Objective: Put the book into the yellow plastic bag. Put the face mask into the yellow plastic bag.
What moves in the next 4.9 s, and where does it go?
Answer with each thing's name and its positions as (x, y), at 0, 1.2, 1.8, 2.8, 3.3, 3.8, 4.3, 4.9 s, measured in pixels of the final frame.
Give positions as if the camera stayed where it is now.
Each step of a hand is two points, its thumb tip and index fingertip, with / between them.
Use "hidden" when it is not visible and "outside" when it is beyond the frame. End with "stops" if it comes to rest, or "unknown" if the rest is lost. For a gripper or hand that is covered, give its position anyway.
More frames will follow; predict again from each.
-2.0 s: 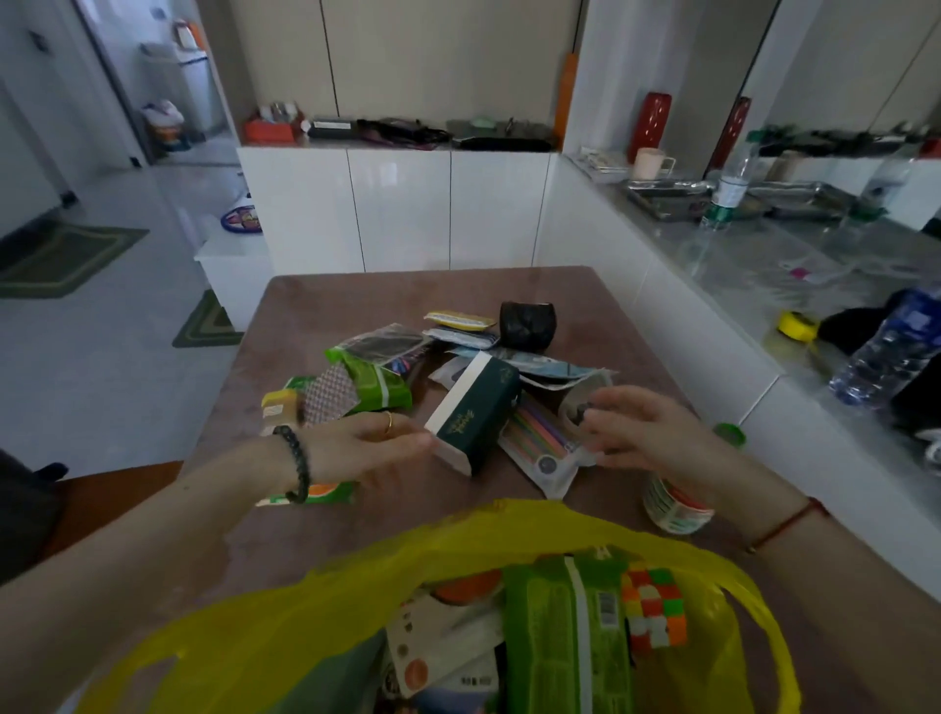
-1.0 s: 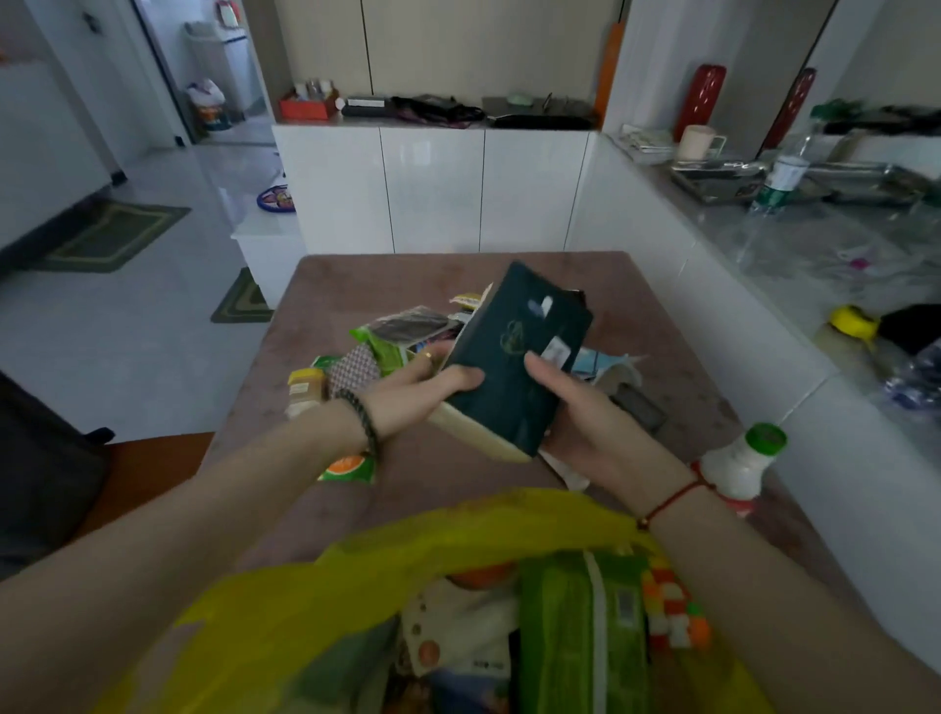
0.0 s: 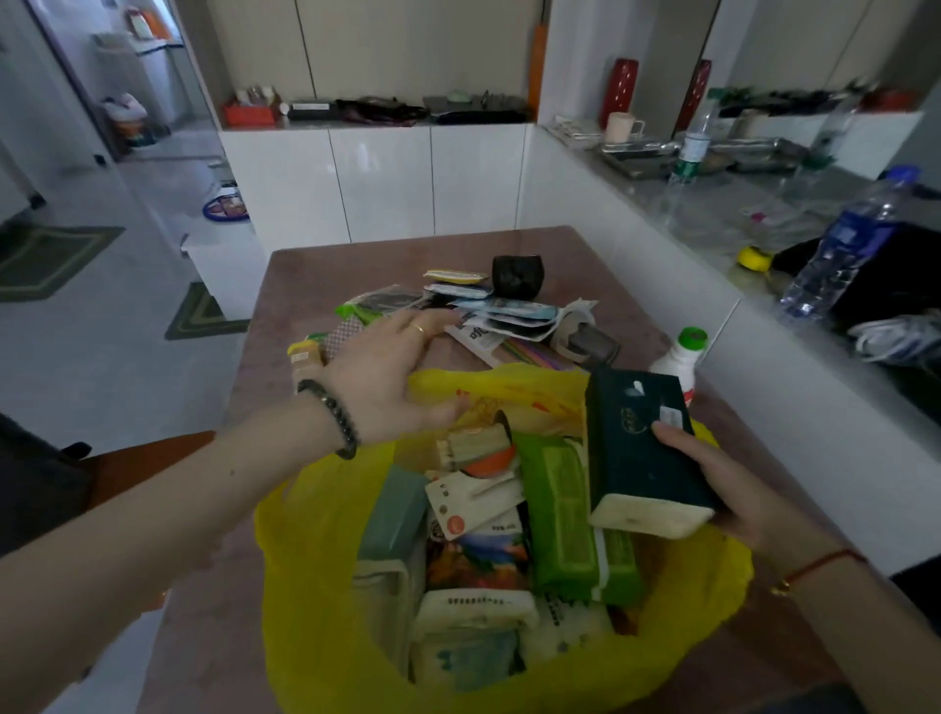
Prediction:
dark green book-like pack: (644, 449) (629, 499) (637, 492) (678, 496) stops
yellow plastic bag: (493, 552) (459, 548) (619, 572) (547, 503) (502, 441) stops
blue and white face mask packs: (512, 315) (512, 315) (512, 315) (512, 315) (512, 315) (511, 312) (496, 267) (576, 241)
left hand: (473, 398)/(462, 324) (680, 474)/(594, 408) (734, 484)/(642, 410) (422, 435)/(424, 424) (475, 280)/(473, 299) (487, 313)/(479, 334) (476, 275)/(470, 298) (525, 227)/(513, 199)
right hand: (649, 439)/(621, 437) (714, 500)/(701, 502) outside/(898, 440) (631, 262)/(643, 288) (538, 295)/(544, 257) (498, 342)/(501, 308) (537, 271)/(537, 269) (597, 238)/(599, 200)

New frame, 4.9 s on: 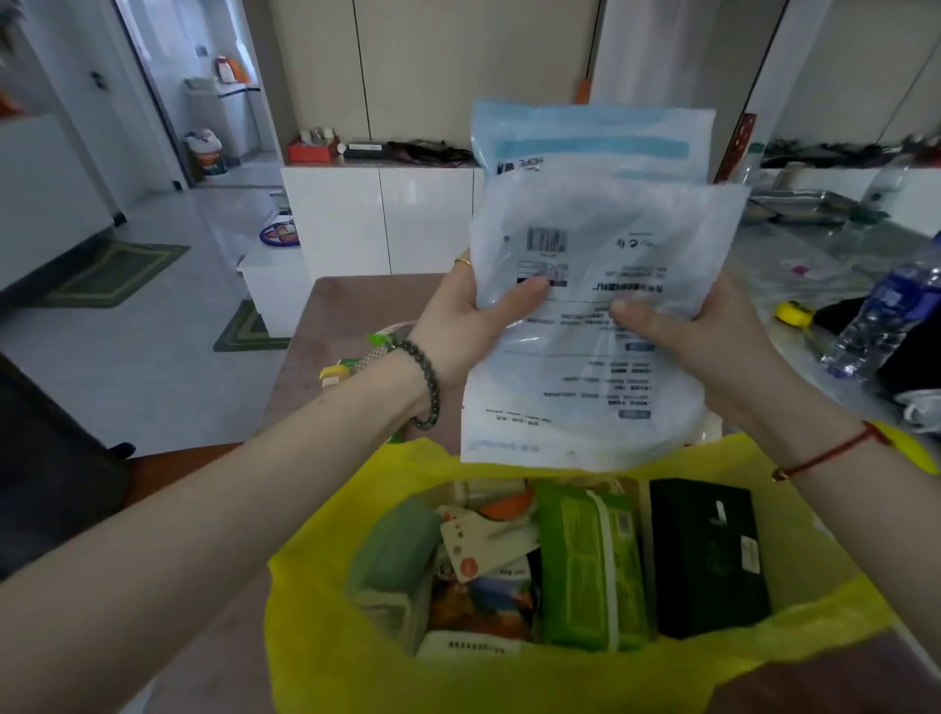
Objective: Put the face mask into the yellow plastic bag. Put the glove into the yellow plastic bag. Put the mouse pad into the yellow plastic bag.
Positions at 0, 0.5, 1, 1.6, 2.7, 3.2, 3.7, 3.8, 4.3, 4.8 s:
yellow plastic bag: (566, 589) (571, 591) (564, 582) (533, 560) (533, 560) (533, 560) (543, 591) (546, 578) (550, 569) (485, 552)
blue and white face mask packs: (595, 294) (512, 542) (534, 538) (529, 545) stops
green disposable glove pack: (362, 407) (362, 407) (362, 407) (362, 407) (410, 414) (507, 330) (584, 551) (573, 604) (571, 657) (571, 657)
left hand: (543, 282)/(534, 254) (406, 431)/(407, 405) (442, 484)/(451, 478) (306, 441)/(304, 424) (384, 425)/(387, 430) (469, 386)/(475, 351) (403, 449)/(387, 431) (417, 424)/(404, 410) (439, 411)/(403, 414) (311, 353)/(321, 381)
right hand: (612, 297)/(618, 259) (579, 552)/(618, 542) (523, 645)/(488, 567) (419, 380)/(421, 371) (432, 418)/(433, 417) (519, 345)/(512, 331) (606, 520)/(567, 474) (575, 559)/(538, 515) (523, 538)/(513, 523) (415, 363)/(433, 360)

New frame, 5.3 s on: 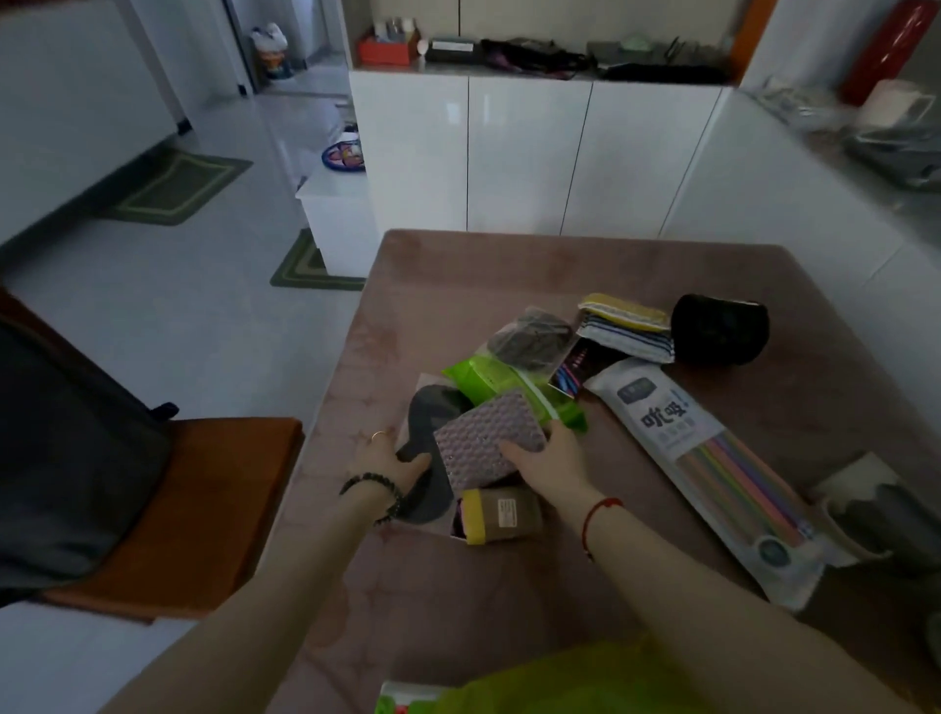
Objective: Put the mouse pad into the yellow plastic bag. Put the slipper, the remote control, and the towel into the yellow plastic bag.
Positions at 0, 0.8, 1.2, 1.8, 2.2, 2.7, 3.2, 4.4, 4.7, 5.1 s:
yellow plastic bag: (566, 685) (566, 685) outside outside outside stops
grey textured pad with bagged black pad: (473, 445) (583, 421) hidden outside stops
bagged dark slipper-shaped pad with green wipes pack: (525, 364) (525, 364) (525, 364) (525, 364) (525, 364) (525, 364) (523, 366) (494, 349) (511, 332) (742, 283)
blue and yellow striped towels: (626, 327) (626, 327) (626, 327) (626, 327) (626, 327) (626, 327) (626, 327) (603, 312) (648, 257) outside
left hand: (429, 454)/(389, 445) (489, 430)/(520, 425) outside outside (513, 521)/(490, 481) (503, 365)/(462, 360) (520, 384)/(475, 388) (494, 346)/(484, 346) (519, 334)/(493, 329) (782, 341)/(697, 232)
right hand: (499, 440)/(523, 428) (635, 349)/(641, 340) unknown

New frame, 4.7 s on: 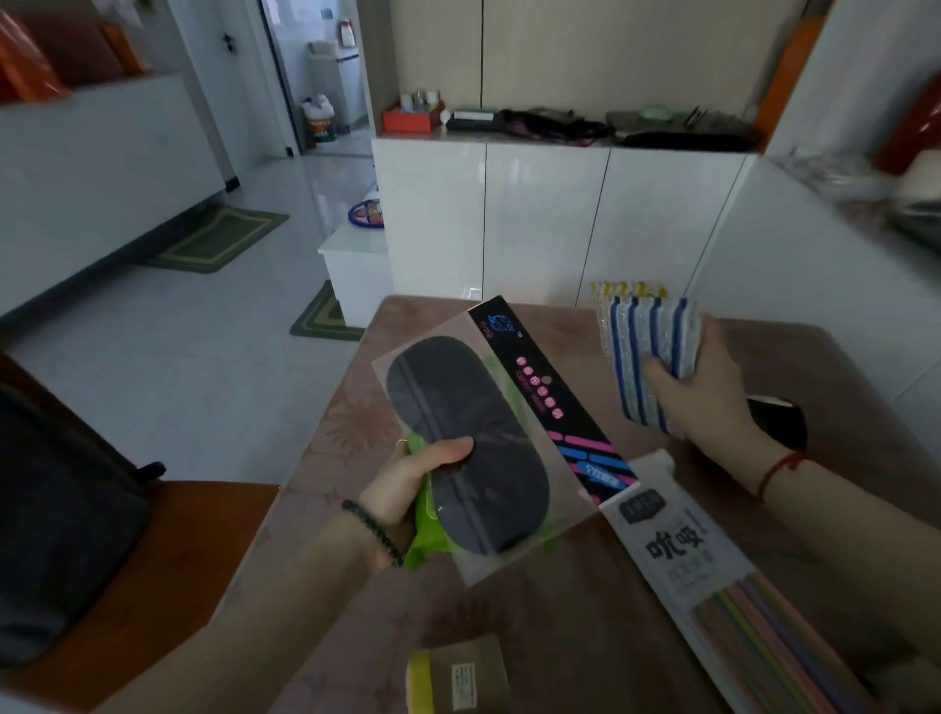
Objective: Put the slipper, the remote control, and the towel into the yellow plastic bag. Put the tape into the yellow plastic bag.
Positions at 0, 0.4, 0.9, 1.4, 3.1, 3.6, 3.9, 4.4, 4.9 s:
bagged dark slipper-shaped pad with green wipes pack: (482, 442) (748, 583) hidden hidden hidden hidden hidden hidden hidden
black tape-like roll: (776, 423) (776, 423) (776, 423) (776, 423) (776, 423) (776, 423) (776, 423) (752, 432) (728, 420)
left hand: (482, 456)/(469, 428) outside/(661, 436) unknown

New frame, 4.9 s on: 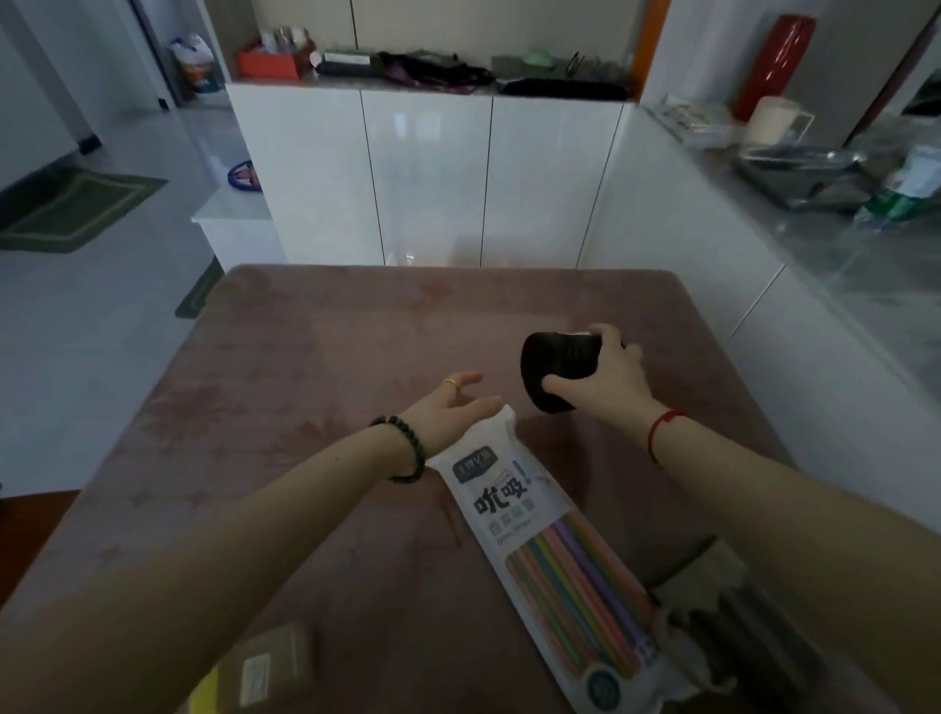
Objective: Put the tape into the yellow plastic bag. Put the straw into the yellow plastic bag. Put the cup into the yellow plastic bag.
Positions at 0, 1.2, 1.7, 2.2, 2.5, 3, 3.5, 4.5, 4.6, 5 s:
black tape-like roll: (562, 369) hidden outside stops
pack of colorful straws: (547, 567) (547, 567) (547, 567) (547, 567) (552, 574) (539, 447) hidden hidden hidden hidden

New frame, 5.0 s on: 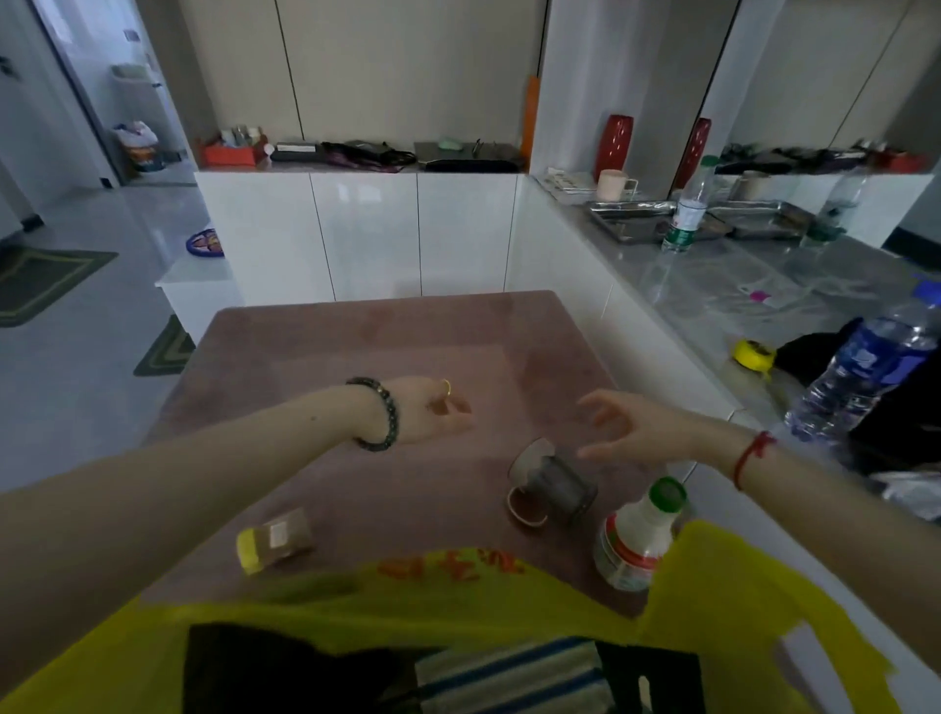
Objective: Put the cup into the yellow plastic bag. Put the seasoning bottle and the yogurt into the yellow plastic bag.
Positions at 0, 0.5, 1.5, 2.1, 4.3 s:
yellow plastic bag: (485, 640) (485, 640) outside outside outside
grey translucent cup with handle: (551, 481) (547, 475) (428, 705) (423, 663) (423, 663)
seasoning bottle with yellow lid: (275, 540) hidden hidden hidden (252, 461)
left hand: (479, 417)/(468, 409) (506, 455)/(489, 442) (394, 529)/(353, 549) (377, 532)/(385, 535) (21, 604)/(18, 553)
right hand: (574, 455)/(573, 401) (526, 488)/(541, 420) outside/(391, 555) (422, 666)/(426, 611) (282, 520)/(286, 442)

